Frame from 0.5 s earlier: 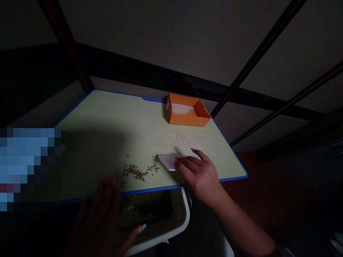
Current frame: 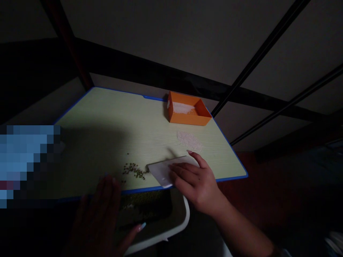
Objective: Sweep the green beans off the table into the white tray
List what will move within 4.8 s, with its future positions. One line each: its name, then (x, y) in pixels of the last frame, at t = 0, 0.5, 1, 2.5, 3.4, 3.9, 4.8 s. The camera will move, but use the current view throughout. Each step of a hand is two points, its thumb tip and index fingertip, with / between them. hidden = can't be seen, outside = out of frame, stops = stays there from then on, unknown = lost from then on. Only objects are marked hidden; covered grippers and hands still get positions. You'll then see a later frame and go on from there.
white plastic scraper: (171, 172) (184, 184) (183, 178) (172, 173) (187, 145) (174, 161) (182, 181)
right hand: (175, 176)/(170, 178) (189, 196)/(180, 193) (186, 188)/(178, 184) (171, 179)/(167, 176) (188, 151)/(184, 153) (178, 163)/(172, 166) (188, 189)/(180, 189)

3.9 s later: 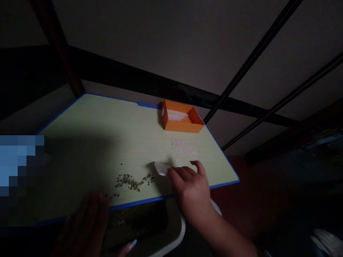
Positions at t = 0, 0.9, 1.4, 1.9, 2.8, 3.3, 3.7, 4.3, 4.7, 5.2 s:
white plastic scraper: (170, 171) (180, 191) (177, 190) (177, 190) (180, 188) (175, 187) (178, 182) (180, 182) (178, 166) (175, 175)
right hand: (175, 173)/(169, 176) (186, 200)/(178, 200) (182, 201)/(176, 200) (181, 201)/(175, 202) (182, 198)/(173, 193) (177, 197)/(168, 192) (179, 187)/(171, 185) (186, 188)/(177, 185) (180, 170)/(174, 170) (180, 180)/(172, 181)

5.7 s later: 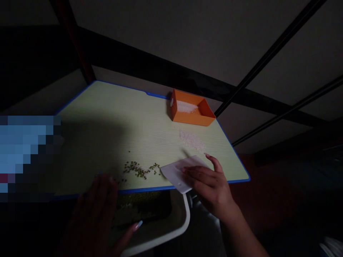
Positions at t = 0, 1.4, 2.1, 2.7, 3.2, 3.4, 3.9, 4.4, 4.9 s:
white plastic scraper: (184, 173) (196, 160) (196, 161) (191, 169) (189, 165) (183, 164) (181, 167) (178, 165) (176, 164)
right hand: (192, 180)/(183, 181) (197, 150)/(195, 146) (198, 149)/(197, 145) (190, 156)/(187, 153) (188, 152)/(186, 146) (182, 153)/(179, 147) (179, 156)/(175, 152) (177, 154)/(173, 150) (173, 153)/(171, 149)

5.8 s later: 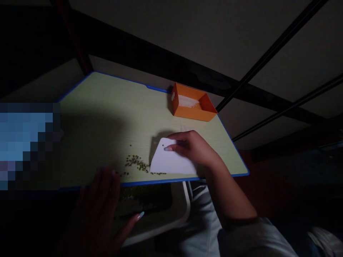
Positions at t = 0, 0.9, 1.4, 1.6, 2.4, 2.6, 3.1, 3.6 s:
white plastic scraper: (171, 157) (170, 162) (170, 163) (171, 163) (178, 149) (175, 149) (174, 188) (159, 185)
right hand: (167, 149)/(162, 146) (161, 154)/(157, 151) (161, 156)/(155, 153) (163, 155)/(157, 150) (176, 140)/(173, 133) (175, 140)/(174, 133) (188, 205)/(173, 192) (154, 208)/(156, 215)

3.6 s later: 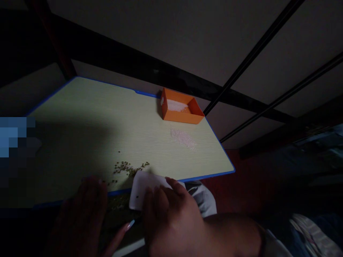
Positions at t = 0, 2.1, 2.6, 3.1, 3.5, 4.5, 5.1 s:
white plastic scraper: (150, 191) (177, 148) (171, 159) (162, 153) (157, 161) (196, 164) (183, 169)
right hand: (145, 215)/(147, 222) (180, 157)/(176, 156) (174, 165)/(170, 162) (167, 157)/(162, 154) (161, 165)/(153, 166) (199, 153)/(196, 144) (183, 156)/(177, 149)

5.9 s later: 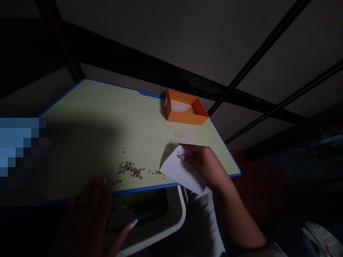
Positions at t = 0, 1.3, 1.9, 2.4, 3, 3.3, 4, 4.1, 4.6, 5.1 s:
white plastic scraper: (183, 168) (180, 170) (177, 169) (174, 173) (171, 177) (183, 173) (166, 191) (166, 190) (171, 181) (182, 169)
right hand: (182, 157)/(176, 153) (178, 158)/(172, 155) (175, 157)/(168, 151) (173, 161)/(166, 152) (172, 164)/(164, 154) (187, 169)/(186, 171) (171, 208)/(160, 196) (167, 206)/(156, 193) (174, 197)/(163, 183) (189, 178)/(177, 170)

